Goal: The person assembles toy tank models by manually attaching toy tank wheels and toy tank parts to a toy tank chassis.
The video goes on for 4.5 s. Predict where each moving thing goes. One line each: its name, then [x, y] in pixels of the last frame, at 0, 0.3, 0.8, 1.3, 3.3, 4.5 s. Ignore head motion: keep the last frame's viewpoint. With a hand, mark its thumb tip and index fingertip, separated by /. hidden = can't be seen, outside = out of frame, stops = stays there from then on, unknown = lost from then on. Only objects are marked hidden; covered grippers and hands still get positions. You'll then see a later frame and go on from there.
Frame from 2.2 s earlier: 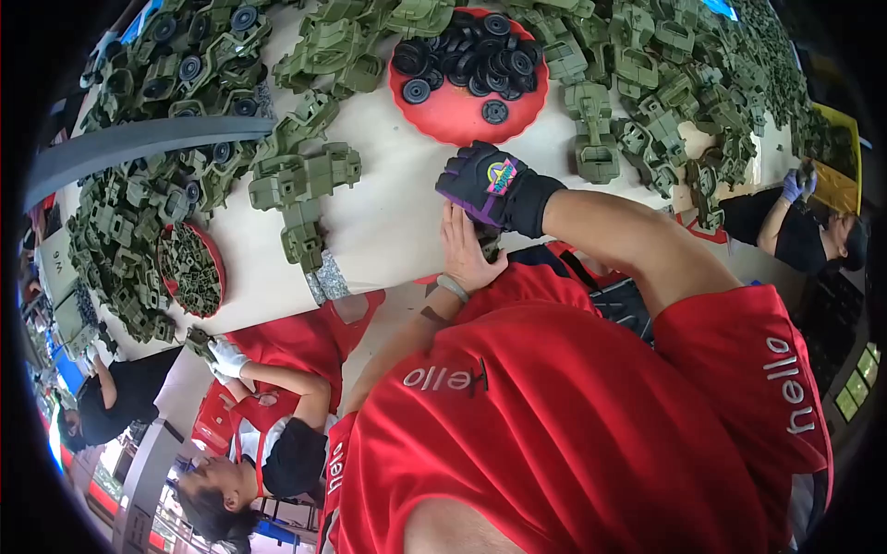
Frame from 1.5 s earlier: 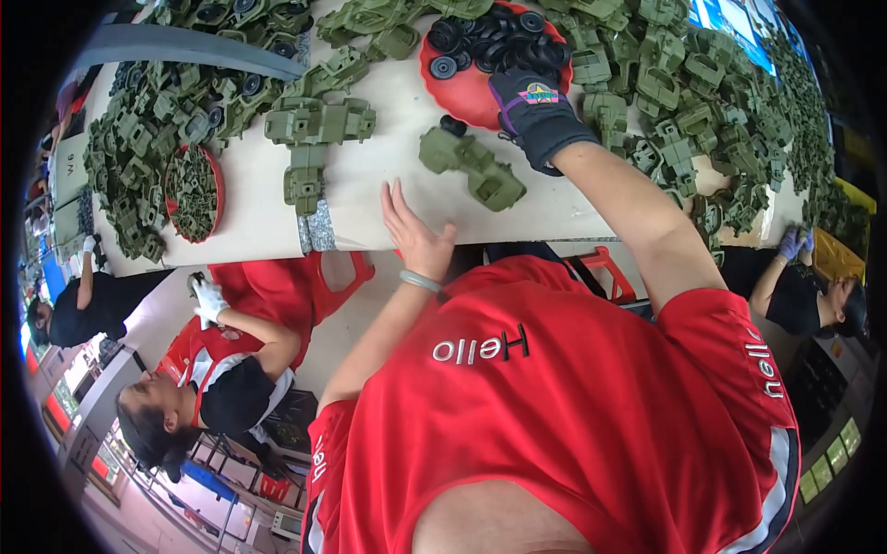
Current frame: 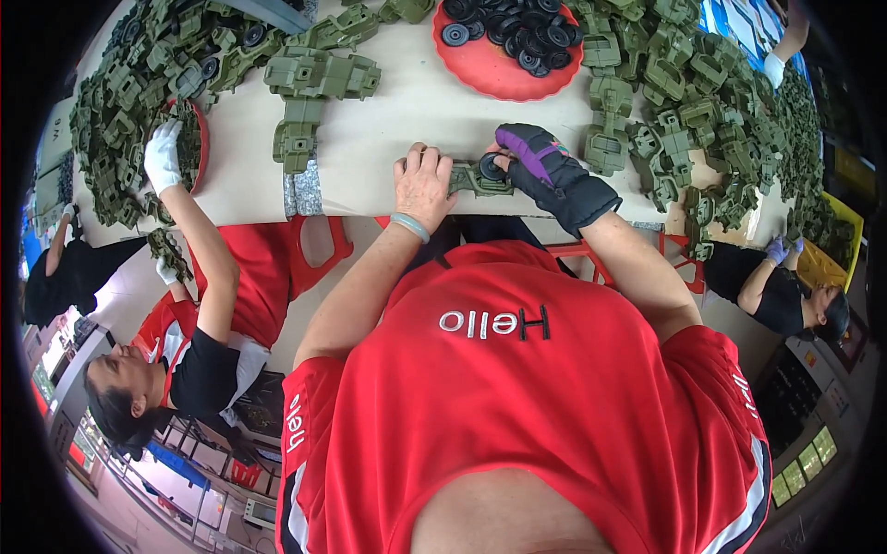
green toy vehicle chassis: [468, 177] [466, 178] [457, 179] [461, 178] [458, 157] [420, 152]
black toy wheel: hidden hidden hidden hidden [473, 146] [402, 127]
left hand: [451, 193]/[447, 161] [452, 194]/[447, 162] [457, 197]/[448, 166] [457, 194]/[451, 161] [464, 196]/[438, 154] [449, 167]/[409, 152]
right hand: [499, 160]/[498, 151] [497, 148]/[497, 130] [463, 171]/[458, 156] [463, 159]/[463, 145] [472, 131]/[463, 97] [511, 50]/[503, 28]

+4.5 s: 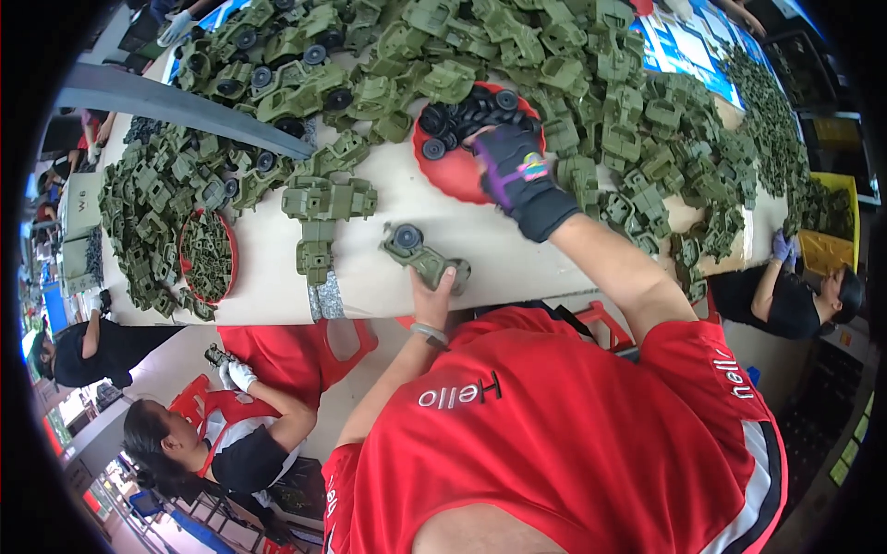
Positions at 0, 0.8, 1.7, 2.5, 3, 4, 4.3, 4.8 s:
green toy vehicle chassis: [425, 259] [462, 267] [477, 276] [474, 277] [472, 278] [463, 274] [384, 142] [279, 65]
left hand: [451, 270]/[416, 259] [444, 283]/[441, 241] [463, 293]/[453, 262] [466, 298]/[448, 241] [461, 297]/[447, 260] [457, 296]/[435, 258] [384, 160]/[376, 157] [253, 52]/[247, 95]
right hand: [483, 162]/[473, 142] [503, 160]/[494, 148] [507, 265]/[506, 259] [516, 245]/[515, 236] [484, 251]/[478, 240] [482, 243]/[474, 233] [535, 205]/[528, 196] [560, 259]/[555, 252]

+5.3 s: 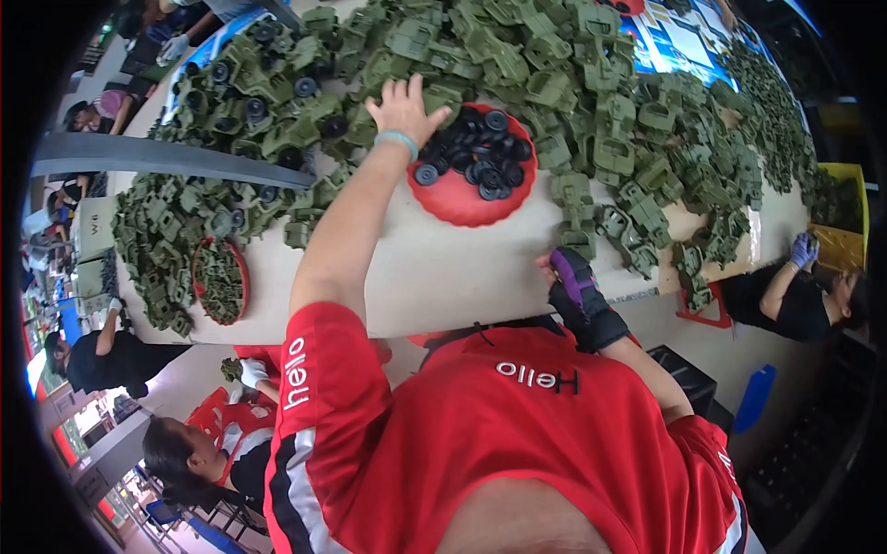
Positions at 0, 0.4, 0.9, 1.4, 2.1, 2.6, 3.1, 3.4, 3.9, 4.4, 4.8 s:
green toy vehicle chassis: [432, 100] [420, 112] [437, 253] [452, 288] [470, 285] [469, 288] [471, 297] [474, 297] [467, 297] [466, 299] [463, 307]
black toy wheel: hidden hidden [522, 187] [519, 267] [507, 279] [491, 288] [493, 298] hidden hidden hidden hidden
left hand: [444, 108]/[417, 77] [413, 126]/[390, 101] [421, 296]/[390, 258] [417, 300]/[414, 283] [449, 303]/[449, 266] [452, 298]/[454, 269] [449, 300]/[455, 275] [451, 300]/[457, 274] [448, 300]/[456, 279] [447, 298]/[456, 278] [436, 296]/[448, 258]
right hand: [548, 270]/[543, 263] [524, 204]/[518, 187] [530, 189]/[517, 176] [519, 268]/[518, 256] [510, 294]/[505, 273] [505, 294]/[481, 278] [500, 312]/[493, 284] [482, 270]/[484, 259] [472, 290]/[464, 273] [463, 294]/[458, 278] [473, 286]/[469, 270]

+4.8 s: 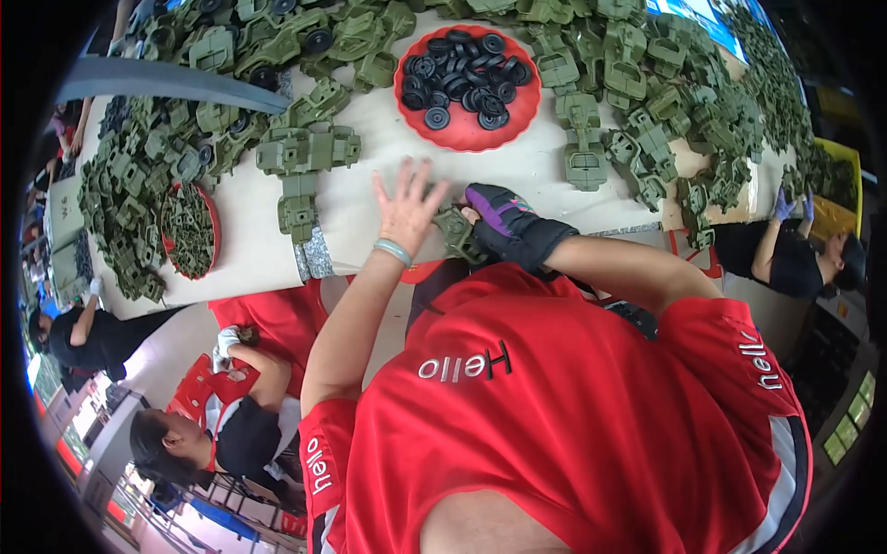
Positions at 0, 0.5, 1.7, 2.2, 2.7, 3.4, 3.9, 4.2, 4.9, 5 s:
green toy vehicle chassis: [459, 233] [440, 199] [457, 242] [458, 246] [448, 241] [451, 224] [451, 229] [447, 227] [406, 202] [399, 186]
black toy wheel: hidden [491, 107] hidden hidden hidden hidden hidden hidden [392, 174] hidden
left hand: [426, 224]/[440, 179] [469, 226]/[412, 188] [468, 239]/[438, 202] [477, 244]/[444, 212] [465, 243]/[443, 221] [466, 238]/[426, 201] [466, 241]/[434, 212] [465, 242]/[431, 209] [395, 210]/[381, 187] [415, 216]/[380, 190]
right hand: [470, 209]/[464, 191] [491, 117]/[487, 101] [428, 221]/[413, 212] [422, 210]/[408, 196] [413, 191]/[415, 174] [426, 179]/[418, 162] [426, 188]/[413, 174] [421, 188]/[411, 176] [485, 124]/[471, 105] [487, 124]/[473, 104]

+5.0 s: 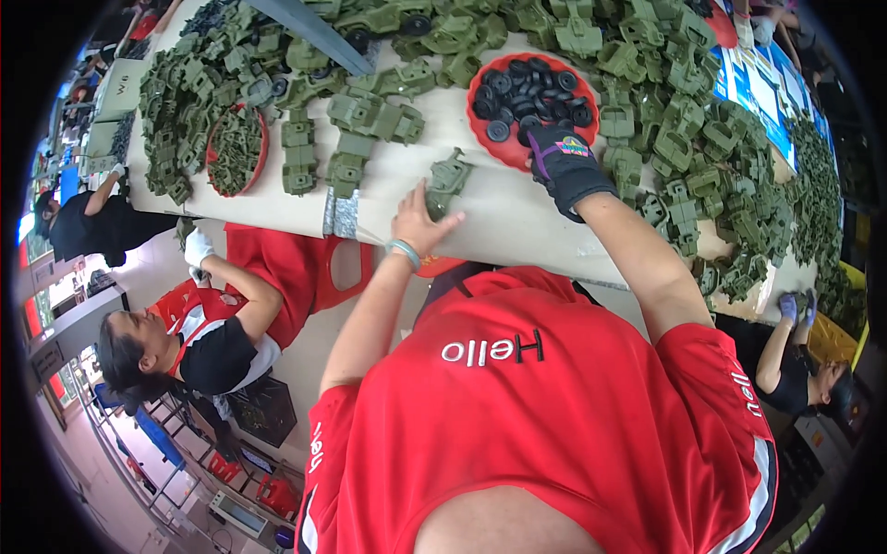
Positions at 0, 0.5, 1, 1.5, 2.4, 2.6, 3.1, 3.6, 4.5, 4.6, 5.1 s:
green toy vehicle chassis: [443, 186] [481, 217] [485, 210] [479, 215] [479, 226] [477, 225] [477, 220] [464, 201] [479, 216] [478, 216] [471, 228]
black toy wheel: [528, 134] [531, 143] [512, 183] [494, 209] hidden hidden hidden [491, 229] [499, 256] [496, 257] [481, 259]
left hand: [448, 216]/[425, 183] [453, 232]/[469, 198] [458, 226]/[459, 195] [461, 228]/[462, 200] [470, 239]/[471, 207] [470, 242]/[471, 210] [467, 233]/[473, 193] [475, 210]/[429, 196] [492, 239]/[448, 195] [491, 240]/[449, 195] [482, 243]/[450, 191]
right hand: [538, 155]/[532, 134] [546, 142]/[531, 141] [513, 199]/[510, 171] [507, 221]/[489, 201] [474, 214]/[473, 200] [483, 203]/[483, 190] [480, 205]/[479, 191] [545, 148]/[555, 135] [485, 187]/[488, 179] [488, 189]/[493, 182] [448, 188]/[437, 175]

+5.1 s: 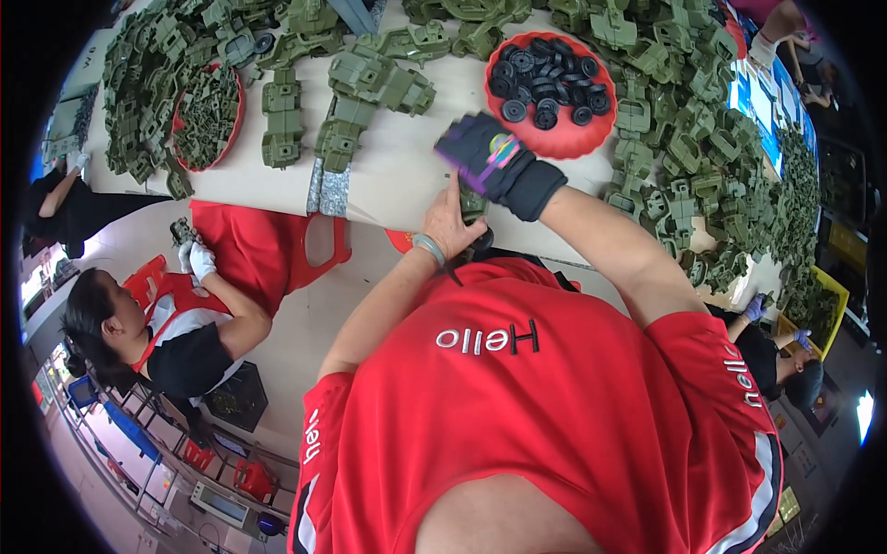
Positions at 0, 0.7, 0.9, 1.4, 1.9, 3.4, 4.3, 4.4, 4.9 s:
green toy vehicle chassis: [471, 205] [475, 210] [473, 205] [350, 147] outside hidden hidden hidden hidden
green toy vehicle chassis: [381, 82] [381, 82] [381, 82] [381, 82] [381, 82] [375, 87] [468, 183] [484, 169] [486, 191]
black toy wheel: [481, 238] [485, 245] [482, 240] [355, 183] hidden hidden hidden hidden hidden
left hand: [481, 221]/[450, 164] [484, 227]/[461, 181] [482, 223]/[451, 163] [341, 156]/[311, 128] outside/[163, 0] [373, 91]/[324, 56] [487, 186]/[483, 132] [487, 194]/[489, 138] [482, 213]/[489, 145]
right hand: [456, 163]/[444, 148] [459, 172]/[449, 159] [449, 153]/[449, 143] [542, 156]/[540, 154] [541, 207]/[540, 206] [519, 103]/[515, 92] [526, 191]/[530, 170] [527, 196]/[532, 174] [527, 203]/[533, 181]

